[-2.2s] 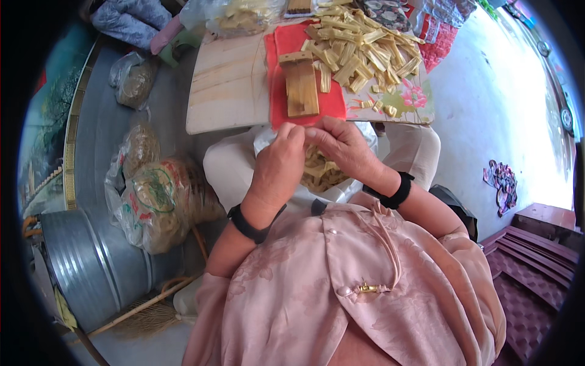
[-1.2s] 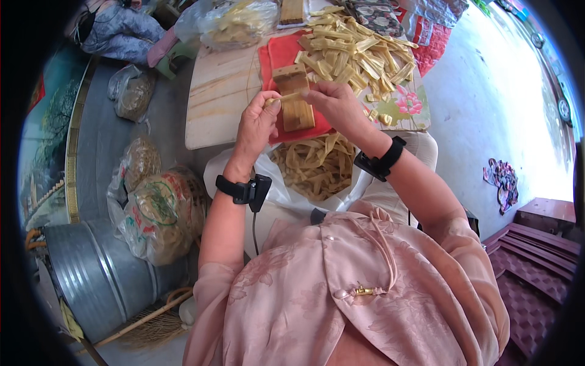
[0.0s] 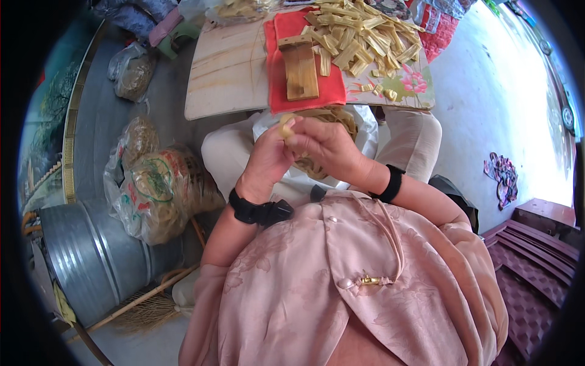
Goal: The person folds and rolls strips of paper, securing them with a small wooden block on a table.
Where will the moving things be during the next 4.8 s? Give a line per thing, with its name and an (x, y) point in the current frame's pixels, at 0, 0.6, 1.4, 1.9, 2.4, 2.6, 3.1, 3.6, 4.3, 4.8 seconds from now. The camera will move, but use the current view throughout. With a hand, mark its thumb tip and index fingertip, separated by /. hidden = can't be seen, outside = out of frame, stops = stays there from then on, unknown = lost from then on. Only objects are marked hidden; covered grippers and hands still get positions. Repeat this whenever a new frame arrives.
short pale yellow strip: (288, 129) (291, 134) (307, 116) (311, 125) (289, 148) (293, 105) (294, 69) (283, 94) (291, 121) (283, 135)
left hand: (288, 121)/(301, 123) (284, 127)/(292, 111) (298, 114)/(297, 114) (304, 126)/(303, 111) (297, 125)/(292, 116) (296, 105)/(292, 101) (284, 72)/(285, 74) (277, 91)/(288, 86) (295, 115)/(298, 123) (310, 147)/(319, 143)
right hand: (291, 144)/(288, 138) (297, 119)/(291, 130) (317, 105)/(308, 117) (317, 119)/(320, 124) (293, 145)/(295, 137) (305, 110)/(306, 104) (308, 68)/(312, 70) (311, 92)/(313, 97) (299, 136)/(294, 144) (300, 138)/(299, 128)

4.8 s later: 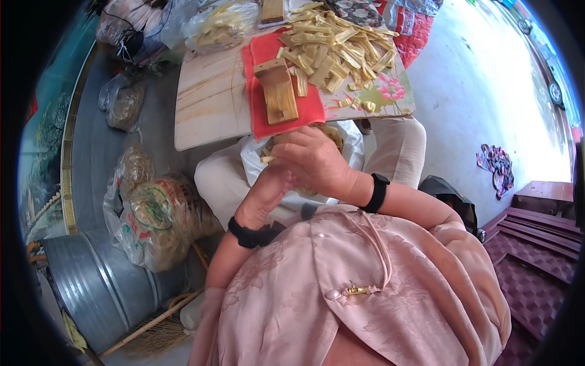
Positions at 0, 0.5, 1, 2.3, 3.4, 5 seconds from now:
short pale yellow strip: (268, 158) (285, 145) (275, 141) (288, 141) (275, 92) (272, 148)
left hand: (296, 167)/(305, 161) (300, 161)/(306, 161) (271, 137)/(275, 130) (286, 155)/(287, 141) (265, 96)/(267, 100) (271, 152)/(278, 146)
right hand: (284, 160)/(282, 151) (283, 137)/(288, 139) (282, 151)/(293, 146) (288, 143)/(294, 147) (290, 90)/(297, 92) (281, 156)/(285, 146)

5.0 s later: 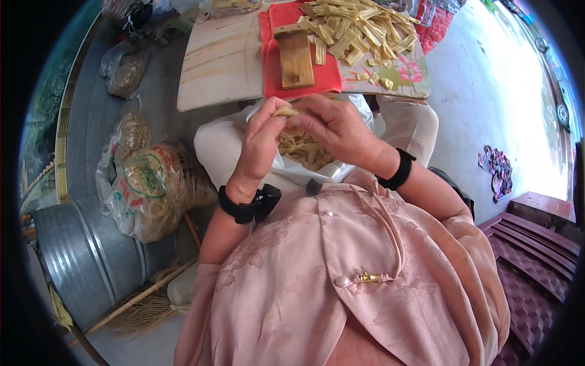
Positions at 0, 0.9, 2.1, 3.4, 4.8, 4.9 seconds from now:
short pale yellow strip: (285, 113) (294, 97) (291, 62) (296, 105) (303, 114) (302, 113)
left hand: (284, 117)/(291, 112) (275, 100)/(267, 71) (279, 64)/(282, 63) (286, 124)/(297, 116) (269, 108)/(268, 109) (271, 108)/(267, 101)
right hand: (296, 120)/(300, 112) (320, 86)/(321, 94) (307, 58)/(310, 61) (295, 104)/(300, 107) (327, 120)/(326, 126) (326, 115)/(327, 123)

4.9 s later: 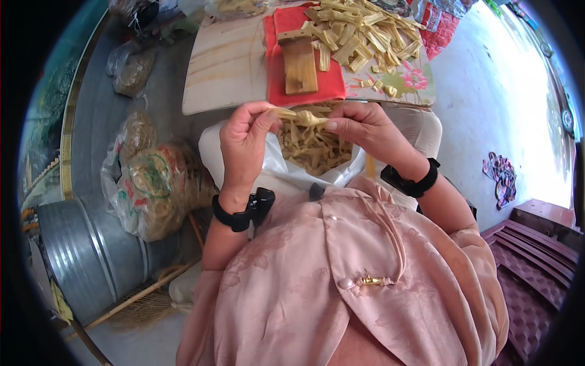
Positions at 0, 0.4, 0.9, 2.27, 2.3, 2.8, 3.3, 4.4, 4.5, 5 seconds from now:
short pale yellow strip: (305, 119) (303, 147) (274, 127) (281, 126) (284, 122) (277, 137) (291, 126) (302, 121) (302, 120) (290, 91)
left hand: (274, 114)/(271, 106) (299, 154)/(298, 143) (250, 119)/(252, 111) (285, 143)/(287, 142) (282, 140)/(283, 135) (267, 128)/(278, 109) (285, 129)/(292, 118) (291, 122)/(293, 110) (294, 130)/(298, 115) (287, 91)/(289, 89)
right hand: (329, 122)/(329, 129) (308, 153)/(312, 153) (300, 142)/(305, 142) (280, 137)/(288, 131) (280, 132)/(290, 128) (278, 129)/(285, 129) (301, 135)/(311, 125) (309, 109)/(315, 117) (304, 118)/(311, 124) (307, 88)/(311, 90)

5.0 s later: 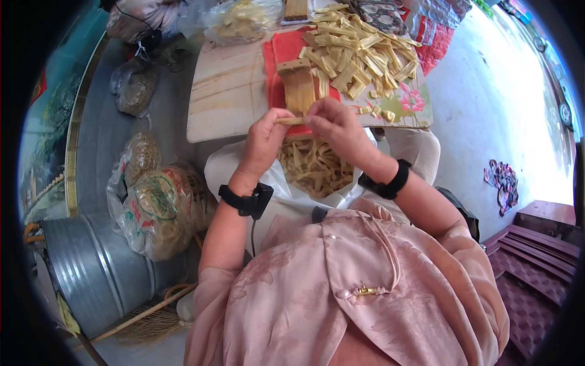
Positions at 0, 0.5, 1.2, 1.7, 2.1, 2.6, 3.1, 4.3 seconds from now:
short pale yellow strip: (291, 121) (295, 97) (295, 114) (274, 126) (268, 114) (279, 100) (279, 97) hidden
left hand: (288, 120)/(290, 118) (284, 99)/(286, 100) (289, 113)/(299, 118) (292, 124)/(298, 123) (284, 108)/(284, 110) (287, 99)/(287, 98) (291, 97)/(290, 97) (290, 172)/(285, 162)
right hand: (307, 119)/(311, 120) (309, 94)/(312, 97) (312, 102)/(297, 116) (302, 137)/(306, 154) (297, 132)/(297, 144) (309, 95)/(310, 103) (307, 95)/(307, 96) (321, 178)/(321, 176)

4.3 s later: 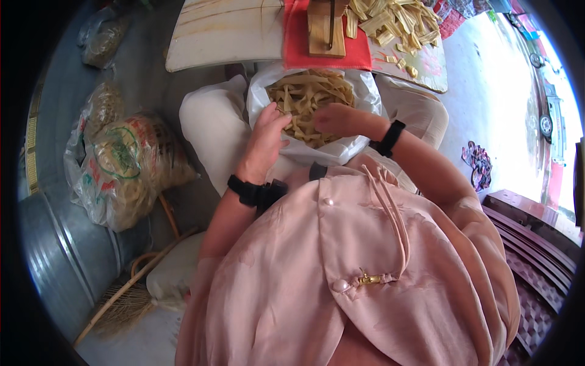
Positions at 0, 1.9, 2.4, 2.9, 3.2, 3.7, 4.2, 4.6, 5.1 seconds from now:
long pale yellow strip: hidden (442, 110) (419, 143) (309, 60) (382, 111) (394, 116) (368, 120) (346, 104) (249, 100)
left hand: (287, 114)/(277, 104) (319, 117)/(310, 124) (282, 83)/(263, 121) unknown

